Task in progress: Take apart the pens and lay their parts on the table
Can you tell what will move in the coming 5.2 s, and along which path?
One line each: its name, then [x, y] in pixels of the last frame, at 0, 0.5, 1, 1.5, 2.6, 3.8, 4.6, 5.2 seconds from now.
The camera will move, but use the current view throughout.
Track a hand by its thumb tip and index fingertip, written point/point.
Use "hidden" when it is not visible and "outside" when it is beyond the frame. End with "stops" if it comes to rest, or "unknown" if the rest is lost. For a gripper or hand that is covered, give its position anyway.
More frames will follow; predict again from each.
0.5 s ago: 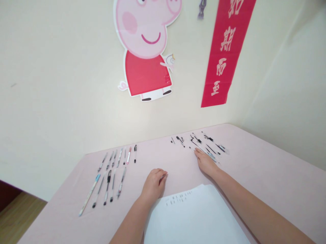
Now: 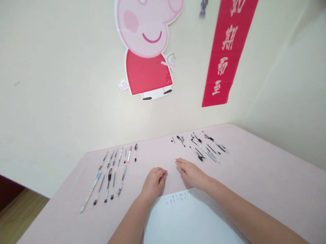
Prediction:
clear pen with black grip: [136, 152] [136, 152] [136, 152] [135, 150] [162, 168] [169, 190] [167, 177] [165, 174]
left hand: [166, 176]/[169, 174] [164, 176]/[168, 176] [162, 173]/[165, 172] [143, 160]/[141, 154] [160, 172]/[160, 167] [175, 178]/[174, 182] [171, 179]/[174, 180] [162, 179]/[165, 179]
right hand: [181, 168]/[174, 162] [170, 183]/[165, 173] [170, 184]/[165, 173] [170, 183]/[165, 173] [172, 174]/[168, 166] [173, 171]/[174, 180] [173, 173]/[171, 172] [174, 172]/[173, 170]

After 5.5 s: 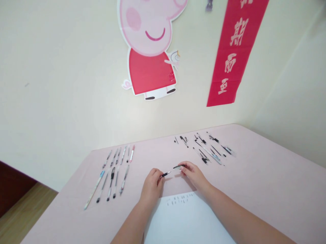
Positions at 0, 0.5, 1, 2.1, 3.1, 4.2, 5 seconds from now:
pen cap with black clip: [178, 167] [178, 171] [177, 175] hidden [178, 175] stops
right hand: [180, 168]/[178, 166] [181, 173]/[178, 171] [180, 172]/[175, 170] [176, 176]/[173, 178] stops

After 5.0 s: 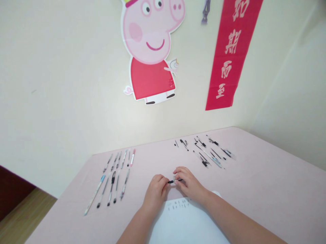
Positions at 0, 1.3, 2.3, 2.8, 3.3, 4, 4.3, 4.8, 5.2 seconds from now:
clear pen with black grip: [169, 182] [164, 180] [168, 184] [167, 183] [160, 180] [162, 181] [171, 186] [176, 187] [172, 187]
thin ink refill: hidden hidden hidden [174, 183] [173, 180] [176, 175] stops
left hand: [168, 184]/[171, 185] [163, 182]/[165, 182] [167, 186]/[170, 186] [165, 185]/[168, 185] [158, 183]/[162, 182] [160, 184]/[164, 182] [169, 188]/[174, 188] [174, 188]/[179, 187] [164, 187]/[167, 187]
right hand: [177, 182]/[175, 182] [179, 184]/[176, 183] [178, 185]/[174, 184] [177, 184]/[175, 185] [184, 179]/[182, 181] [191, 173]/[189, 174] [188, 175]/[188, 177] stops

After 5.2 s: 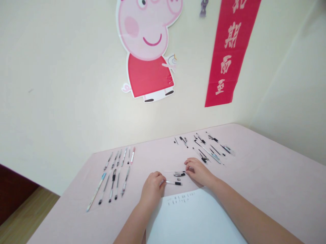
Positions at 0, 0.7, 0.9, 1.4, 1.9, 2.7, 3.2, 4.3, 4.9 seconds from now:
clear pen with black grip: [172, 183] [176, 184] [176, 184] [175, 183] [175, 183] [171, 172] [180, 159] [189, 153] [192, 157]
thin ink refill: [176, 171] [177, 170] [176, 170] [176, 179] hidden hidden hidden hidden hidden
left hand: [164, 183]/[167, 183] [167, 182]/[171, 184] [168, 182]/[172, 184] [166, 182]/[169, 176] [165, 182]/[168, 179] [165, 182]/[166, 180] stops
right hand: [188, 171]/[186, 173] [189, 171]/[187, 174] [189, 171]/[187, 174] [187, 180]/[186, 183] [176, 188]/[167, 176] [179, 176]/[171, 169] [189, 164]/[181, 158] [193, 160]/[189, 151] [200, 163]/[191, 152]

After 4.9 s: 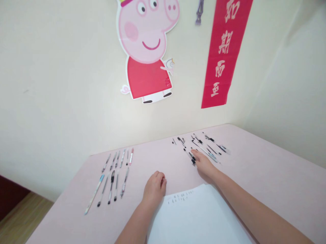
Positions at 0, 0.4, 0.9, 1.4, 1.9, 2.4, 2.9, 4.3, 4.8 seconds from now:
translucent grey pen: [125, 183] [125, 183] [125, 183] [125, 183] [125, 183] [125, 183] [125, 183] [158, 179] [172, 179]
left hand: [163, 181]/[165, 182] [164, 181]/[165, 182] [163, 180]/[165, 182] [163, 181]/[165, 182] [163, 181]/[166, 182] [162, 182]/[165, 182] [161, 183]/[165, 182] [159, 174]/[159, 173] [168, 184]/[172, 181]
right hand: [198, 162]/[189, 152] [195, 165]/[188, 156] [193, 161]/[187, 155] [195, 158]/[190, 154] [169, 195]/[164, 179] [168, 197]/[163, 180] [169, 197]/[163, 181] [169, 193]/[164, 180] [177, 168]/[182, 179]

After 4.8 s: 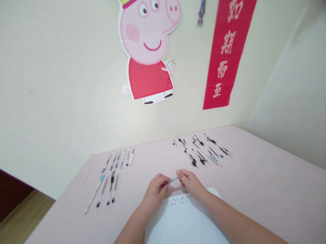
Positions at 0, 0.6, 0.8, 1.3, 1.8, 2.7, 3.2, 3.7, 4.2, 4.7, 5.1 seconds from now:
left hand: [167, 186]/[172, 183] [167, 185]/[167, 187] [167, 186]/[167, 188] [167, 187]/[169, 189] [167, 188]/[169, 190] [167, 186]/[169, 188] [165, 184]/[167, 186] stops
right hand: [177, 171]/[181, 182] [176, 173]/[181, 185] [175, 173]/[182, 186] [175, 175]/[183, 185] [175, 175]/[183, 185] [175, 176]/[183, 184] [175, 177]/[178, 181] [176, 179]/[177, 181] [177, 176]/[178, 184] [176, 174]/[178, 182] [177, 178]/[176, 178]

